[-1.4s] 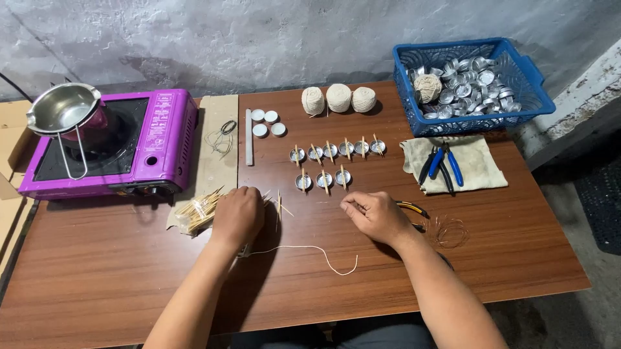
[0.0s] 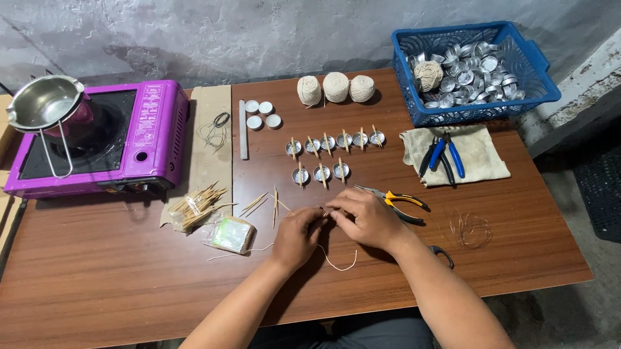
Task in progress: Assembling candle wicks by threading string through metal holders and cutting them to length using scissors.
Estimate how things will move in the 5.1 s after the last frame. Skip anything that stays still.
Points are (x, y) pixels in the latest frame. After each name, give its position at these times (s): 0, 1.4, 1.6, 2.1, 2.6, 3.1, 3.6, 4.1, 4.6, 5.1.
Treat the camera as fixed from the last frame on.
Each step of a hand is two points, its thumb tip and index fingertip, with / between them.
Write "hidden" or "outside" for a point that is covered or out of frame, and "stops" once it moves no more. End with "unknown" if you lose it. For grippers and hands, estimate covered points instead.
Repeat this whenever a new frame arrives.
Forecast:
white wick string: (320, 247) (312, 223) (312, 224) (312, 223) (314, 227) (313, 227) (318, 236) (311, 241) stops
left hand: (325, 222)/(326, 217) (314, 218)/(316, 219) (314, 217)/(316, 219) (316, 217)/(318, 219) (319, 217)/(320, 217) (319, 215)/(321, 216) (324, 219)/(324, 220) (315, 212)/(319, 210) (316, 217)/(315, 208) (313, 217)/(304, 208)
right hand: (331, 214)/(328, 209) (333, 197)/(331, 197) (332, 195)/(330, 194) (331, 196)/(329, 195) (324, 202)/(323, 200) (320, 207)/(318, 207) (326, 205)/(322, 206) (325, 203)/(324, 207) (323, 212)/(322, 213) (322, 210)/(321, 211)

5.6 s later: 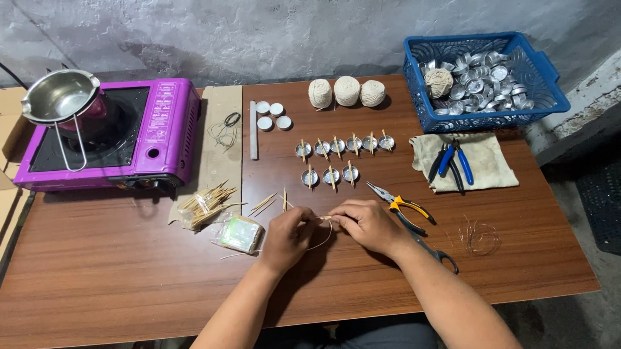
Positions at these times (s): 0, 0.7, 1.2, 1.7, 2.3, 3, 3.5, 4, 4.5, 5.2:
wooden toothpick: (325, 218) (328, 222) (318, 205) (312, 206) (321, 210) (322, 210) (329, 216) (330, 221) (330, 218) (329, 215)
wooden toothpick: (327, 219) (329, 223) (317, 207) (311, 207) (323, 210) (324, 210) (330, 216) (331, 221) (331, 219) (331, 215)
left hand: (314, 223)/(316, 221) (320, 224)/(319, 217) (326, 212)/(327, 212) (315, 210)/(320, 214) (320, 216)/(327, 219) (321, 216)/(327, 219) (326, 220)/(333, 224) (329, 221)/(335, 221) (330, 221)/(334, 221) (327, 225)/(331, 231)
right hand: (333, 216)/(328, 218) (335, 224)/(331, 225) (327, 211)/(321, 209) (321, 222)/(322, 218) (329, 214)/(322, 211) (338, 214)/(327, 211) (329, 213)/(323, 214) (328, 211)/(327, 215) (329, 209)/(328, 212) (451, 236)/(443, 222)

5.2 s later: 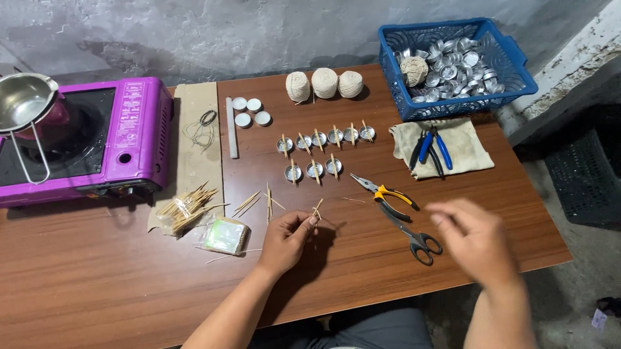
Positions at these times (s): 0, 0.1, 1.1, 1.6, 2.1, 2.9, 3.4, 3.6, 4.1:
wooden toothpick: (316, 208) (317, 210) (318, 212) (317, 221) (315, 225) (312, 210) stops
wooden toothpick: (318, 208) (319, 210) (320, 213) (319, 222) (317, 226) (313, 211) stops
black-handled scissors: (416, 239) (416, 239) (397, 253) (359, 264) (355, 269) (379, 252) (390, 250) (387, 250) (384, 256)
left hand: (315, 219)/(319, 225) (315, 220)/(320, 226) (315, 224)/(316, 230) (314, 231)/(315, 237) (312, 235)/(315, 242) (311, 221)/(316, 224) stops
right hand: (436, 220)/(428, 207) (429, 241)/(418, 222) (413, 270)/(399, 253) (345, 291)/(340, 263) (366, 292)/(338, 292) (372, 274)/(382, 258) (385, 269)/(402, 258) (384, 271)/(400, 257) (376, 230)/(372, 227)

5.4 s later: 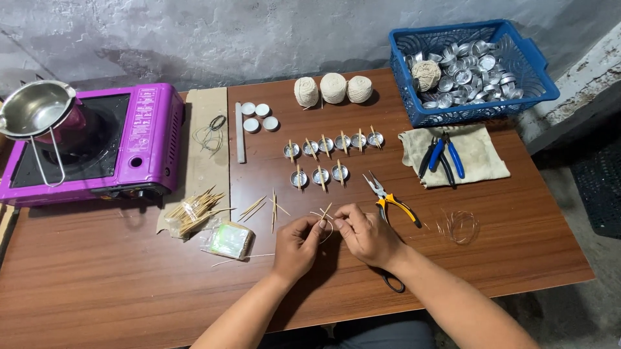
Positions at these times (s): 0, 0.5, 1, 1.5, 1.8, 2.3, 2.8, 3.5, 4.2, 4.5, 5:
wooden toothpick: (325, 212) (328, 222) (329, 229) (335, 224) (336, 224) (332, 222) (329, 218) (332, 221) (332, 225) (335, 227) (338, 228)
wooden toothpick: (326, 213) (329, 223) (330, 230) (336, 225) (337, 225) (333, 223) (330, 219) (333, 222) (333, 226) (336, 228) (339, 229)
coil of thin copper wire: (459, 227) (457, 230) (453, 231) (454, 230) (454, 232) (452, 232) (451, 232) stops
left hand: (325, 221)/(328, 223) (330, 226)/(331, 228) (330, 231)/(330, 232) (332, 232)/(334, 230) (331, 232)/(334, 234) (328, 227)/(332, 228) (327, 225)/(332, 226) (332, 228)/(335, 228) (334, 230)/(339, 229) (335, 232)/(340, 231) (335, 234)/(339, 235)
right hand: (338, 221)/(337, 218) (337, 226)/(327, 214) (337, 233)/(320, 224) (336, 232)/(325, 223) (335, 232)/(328, 225) (335, 225)/(329, 224) (337, 225)/(326, 215) (331, 223)/(331, 224) (336, 227)/(334, 224) (336, 227)/(336, 228) (339, 229)/(339, 231)

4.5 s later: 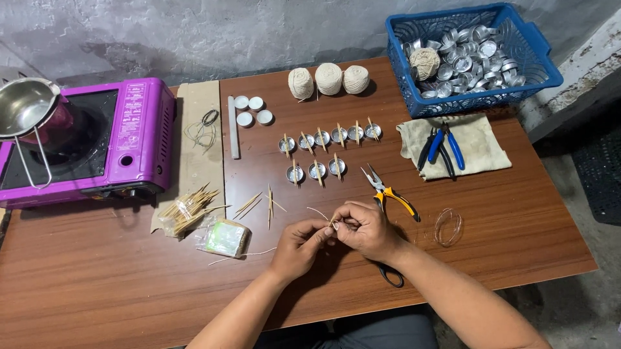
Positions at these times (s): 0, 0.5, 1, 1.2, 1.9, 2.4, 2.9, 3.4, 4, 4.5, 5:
wooden toothpick: (333, 223) (336, 224) (327, 233) (327, 231) (329, 213) (332, 228) (326, 226) (330, 217) (314, 218) stops
coil of thin copper wire: (447, 227) (447, 226) (444, 225) (446, 227) (447, 227) (432, 221) (440, 222) (440, 223) (445, 240) stops
left hand: (333, 228)/(338, 226) (333, 230)/(337, 230) (321, 222)/(319, 211) (325, 224)/(322, 215) (331, 230)/(329, 223) (321, 226)/(325, 227) (320, 220)/(317, 206) (342, 242)/(339, 231) (310, 218)/(312, 224) (317, 226)/(309, 220) (308, 221)/(302, 221)
right hand: (333, 223)/(333, 224) (336, 224)/(337, 227) (331, 227)/(329, 230) (330, 227)/(330, 229) (333, 218)/(334, 221) (334, 225)/(334, 229) (332, 231)/(332, 232) (335, 216)/(334, 217) (337, 212)/(335, 213) (341, 205)/(339, 202) (354, 211)/(344, 194)

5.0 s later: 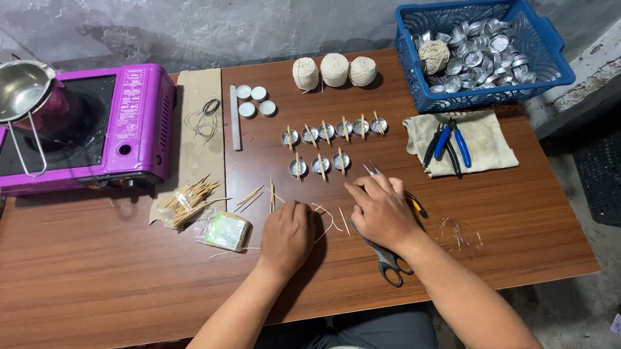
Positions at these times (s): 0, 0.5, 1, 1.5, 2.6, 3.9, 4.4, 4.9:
wooden toothpick: (344, 221) (344, 221) (345, 221) (340, 222) (338, 237) (328, 217) stops
left hand: (310, 217)/(304, 216) (311, 214)/(312, 204) (315, 218)/(316, 206) (316, 219)/(317, 208) (318, 217)/(318, 206) (331, 221)/(331, 216) (329, 217)/(329, 215) (326, 215)/(327, 215)
right hand: (358, 207)/(348, 190) (353, 209)/(346, 204) (347, 210)/(345, 205) (338, 231)/(341, 210) (344, 232)/(342, 232) (333, 214)/(329, 219) (329, 217)/(327, 214) (330, 217)/(321, 209)

